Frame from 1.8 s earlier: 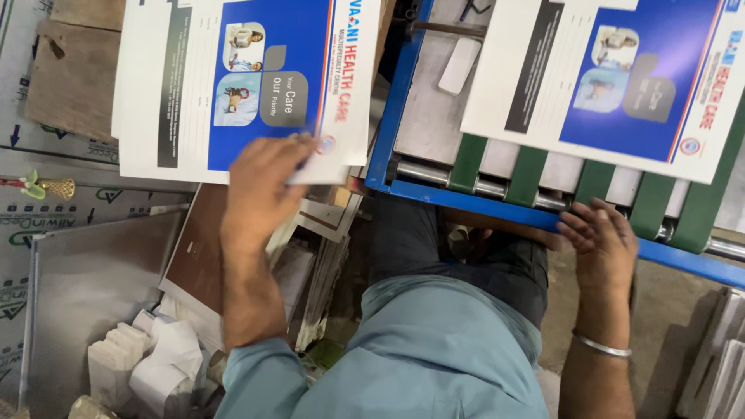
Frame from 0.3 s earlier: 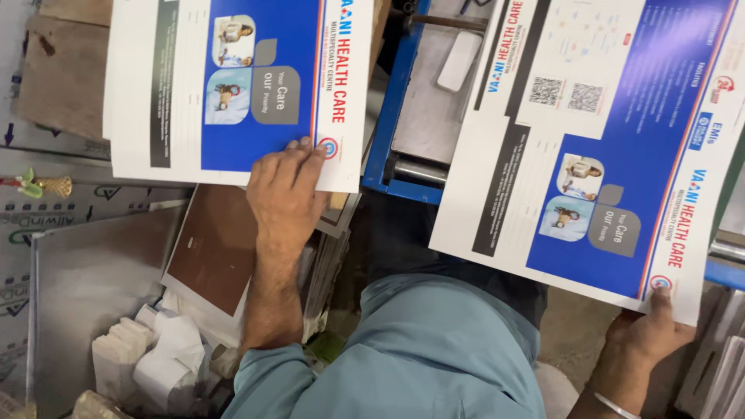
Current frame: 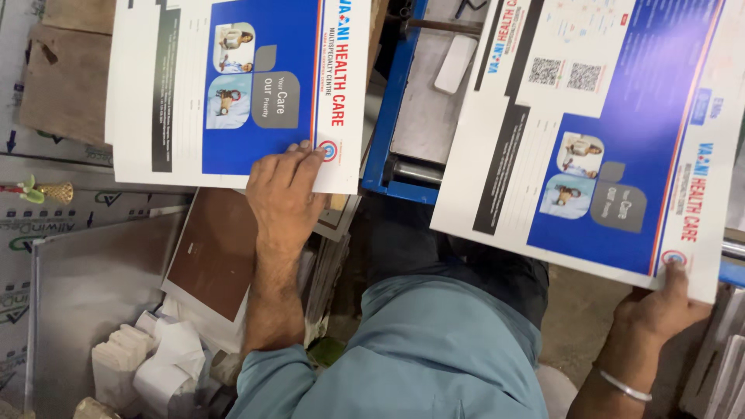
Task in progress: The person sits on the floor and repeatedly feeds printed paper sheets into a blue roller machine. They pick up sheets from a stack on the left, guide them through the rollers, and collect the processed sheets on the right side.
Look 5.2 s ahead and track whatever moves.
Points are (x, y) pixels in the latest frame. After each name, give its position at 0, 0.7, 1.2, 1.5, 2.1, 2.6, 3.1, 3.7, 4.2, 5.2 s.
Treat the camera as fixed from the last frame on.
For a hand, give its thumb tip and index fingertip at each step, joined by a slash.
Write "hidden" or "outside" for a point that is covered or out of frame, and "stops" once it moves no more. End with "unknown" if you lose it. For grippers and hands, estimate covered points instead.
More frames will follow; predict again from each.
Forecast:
printed health care sheet: (600, 116) (602, 71) (602, 71) (602, 71) hidden hidden hidden hidden hidden hidden
printed health care sheet: (241, 76) (238, 89) (345, 96) (446, 100) (612, 107) (585, 131) (604, 89) (595, 67) (595, 67) hidden
printed health care sheet: hidden hidden (239, 83) (239, 83) (239, 83) (239, 83) (239, 83) (236, 89) (439, 106) (590, 117)
left hand: (322, 177)/(319, 151) (318, 188)/(316, 152) (432, 210)/(436, 178) (415, 231)/(404, 176) (342, 163)/(340, 137) (332, 160)/(327, 140) (333, 161)/(327, 144) (329, 169)/(316, 130) (411, 223)/(399, 167) (335, 155)/(325, 134)
right hand: (672, 257)/(692, 239) (666, 220)/(660, 210) (490, 223)/(474, 195) (572, 193)/(582, 166) (694, 235)/(713, 212) (654, 273)/(669, 258) (676, 206)/(686, 192) (556, 209)/(547, 189) (588, 184)/(584, 169) (673, 286)/(678, 263)

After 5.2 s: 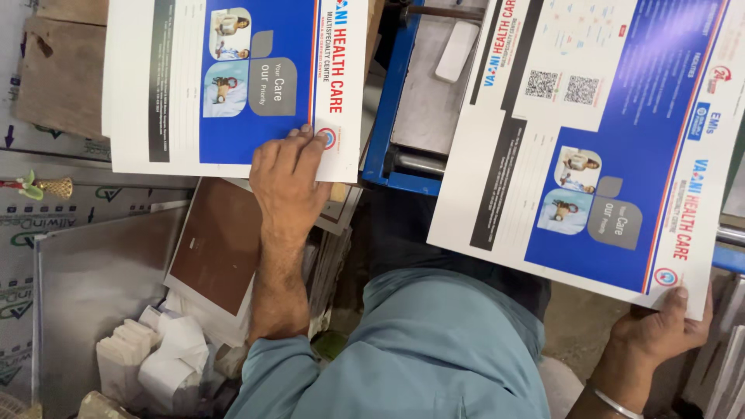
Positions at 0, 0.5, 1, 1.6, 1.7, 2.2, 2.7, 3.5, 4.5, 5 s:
printed health care sheet: (594, 128) (596, 111) (616, 98) (616, 98) (616, 98) hidden hidden hidden hidden hidden
printed health care sheet: (239, 76) (239, 76) (234, 80) (369, 98) (399, 96) (615, 85) (592, 129) (605, 77) (685, 31) hidden
printed health care sheet: hidden hidden hidden (236, 79) (236, 79) (236, 79) (236, 79) (236, 79) (472, 97) (616, 100)
left hand: (332, 158)/(322, 137) (329, 161)/(323, 139) (313, 168)/(301, 134) (456, 230)/(455, 181) (467, 250)/(465, 189) (328, 157)/(324, 125) (326, 155)/(325, 133) (328, 164)/(324, 137) (409, 211)/(393, 158) (322, 149)/(326, 128)
right hand: (677, 289)/(683, 266) (709, 220)/(711, 201) (666, 230)/(661, 218) (487, 203)/(482, 172) (514, 187)/(518, 159) (716, 205)/(731, 190) (650, 274)/(666, 255) (671, 194)/(665, 181) (583, 184)/(597, 156) (702, 223)/(725, 207)

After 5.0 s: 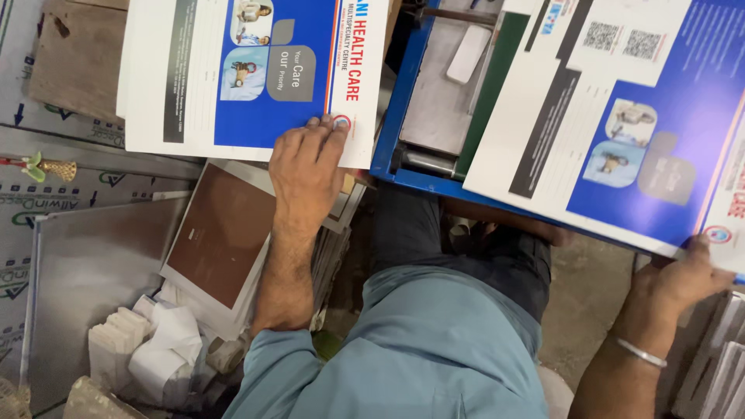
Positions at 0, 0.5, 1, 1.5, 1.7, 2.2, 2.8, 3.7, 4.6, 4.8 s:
printed health care sheet: (623, 111) (602, 138) (614, 101) (610, 78) (610, 78) (610, 78) hidden hidden hidden hidden
printed health care sheet: (256, 70) (256, 70) (256, 70) (229, 73) (300, 87) (498, 103) (606, 118) (609, 100) (665, 71) (665, 71)
printed health care sheet: hidden hidden hidden (247, 71) (247, 71) (247, 71) (247, 71) (247, 71) (339, 84) (403, 85)
left hand: (337, 146)/(342, 125) (339, 154)/(341, 127) (341, 156)/(341, 129) (274, 137)/(277, 102) (371, 176)/(377, 142) (408, 195)/(390, 141) (341, 143)/(343, 120) (336, 149)/(337, 126) (406, 190)/(419, 150) (491, 251)/(499, 188)
right hand: (702, 234)/(725, 218) (644, 285)/(662, 270) (675, 214)/(689, 201) (604, 220)/(592, 208) (543, 216)/(530, 196) (606, 191)/(626, 166) (672, 257)/(695, 238) (682, 215)/(693, 206) (529, 221)/(519, 198) (522, 214)/(506, 199)

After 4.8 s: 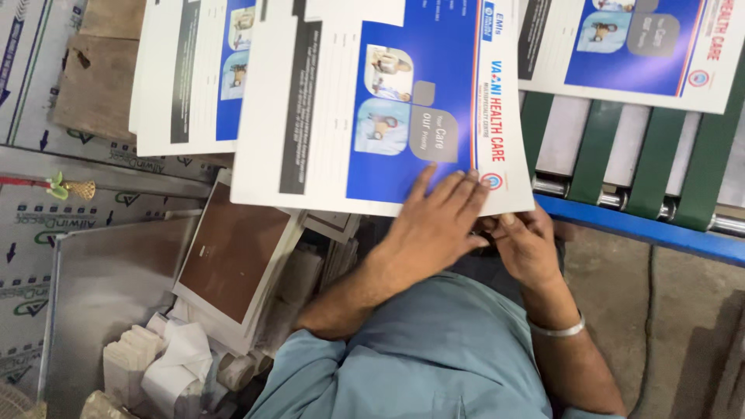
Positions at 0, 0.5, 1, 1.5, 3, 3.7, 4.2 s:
printed health care sheet: (384, 87) (509, 104) (595, 123) (600, 103) (692, 24) hidden hidden
printed health care sheet: (192, 70) (192, 70) (192, 70) (192, 70) (512, 125) (579, 133) (579, 127)
left hand: (481, 244)/(484, 181) (435, 224)/(420, 173) (337, 142)/(331, 114) (344, 141)/(332, 122) (398, 281)/(397, 271) (369, 355)/(369, 345) (372, 354)/(374, 343)
right hand: (512, 207)/(497, 195) (628, 192)/(636, 173) (678, 254)/(695, 242) (696, 214)/(711, 212) (652, 208)/(666, 185) (688, 259)/(705, 248) (684, 231)/(700, 220)

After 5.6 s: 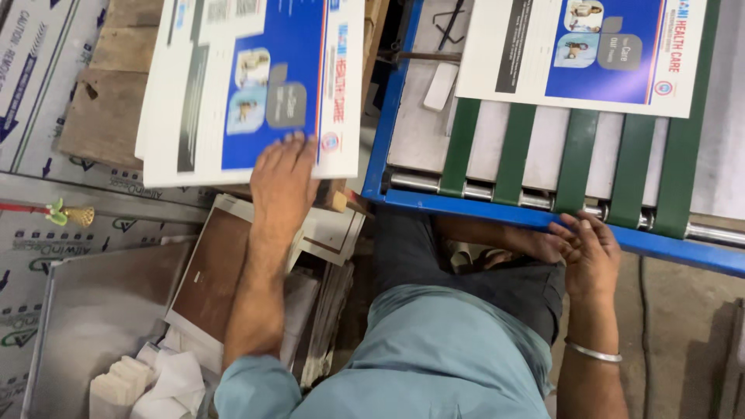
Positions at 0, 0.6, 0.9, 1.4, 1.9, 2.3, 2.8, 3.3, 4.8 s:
printed health care sheet: (256, 76) (367, 97) (507, 95) (560, 121) (573, 77) (567, 52) (567, 52) hidden hidden
printed health care sheet: hidden (249, 88) (249, 88) (249, 88) (249, 88) (247, 91) (356, 98) (578, 91) (559, 50)
left hand: (320, 170)/(313, 130) (456, 236)/(453, 186) (363, 192)/(339, 143) (327, 175)/(318, 150) (319, 172)/(317, 158) (315, 184)/(312, 160) (444, 224)/(447, 186) (335, 176)/(326, 134) (326, 180)/(326, 154)
right hand: (587, 223)/(581, 213) (475, 199)/(472, 176) (628, 174)/(650, 150) (655, 253)/(675, 233) (650, 183)/(652, 177) (596, 201)/(588, 193) (470, 207)/(464, 178) (674, 194)/(697, 179) (617, 224)/(607, 216)

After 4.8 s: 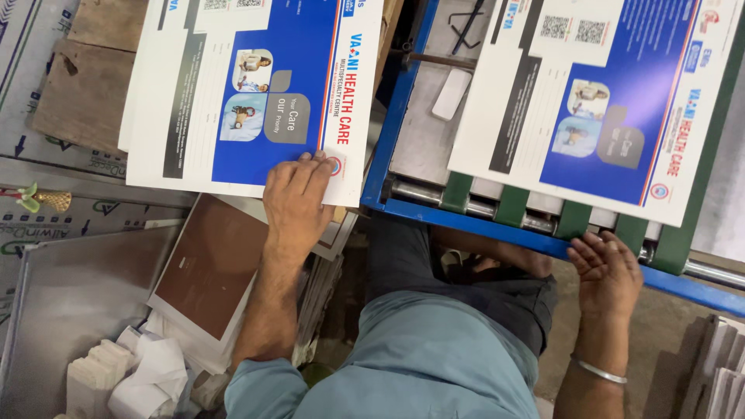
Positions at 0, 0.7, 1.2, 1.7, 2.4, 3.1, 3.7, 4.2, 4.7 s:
printed health care sheet: (253, 87) (310, 100) (540, 110) (587, 140) (599, 108) (617, 63) (617, 63) hidden hidden
printed health care sheet: hidden (255, 87) (255, 87) (255, 87) (255, 87) (259, 86) (408, 73) (610, 56) (616, 101)
left hand: (330, 186)/(332, 159) (373, 201)/(378, 169) (358, 185)/(341, 141) (337, 176)/(339, 152) (333, 179)/(337, 157) (326, 190)/(319, 155) (476, 207)/(480, 149) unknown
right hand: (615, 244)/(606, 234) (495, 232)/(483, 205) (634, 212)/(656, 195) (649, 278)/(670, 261) (662, 220)/(676, 210) (577, 237)/(567, 225) (518, 121)/(528, 93) (717, 122)/(718, 104) (672, 218)/(703, 206)

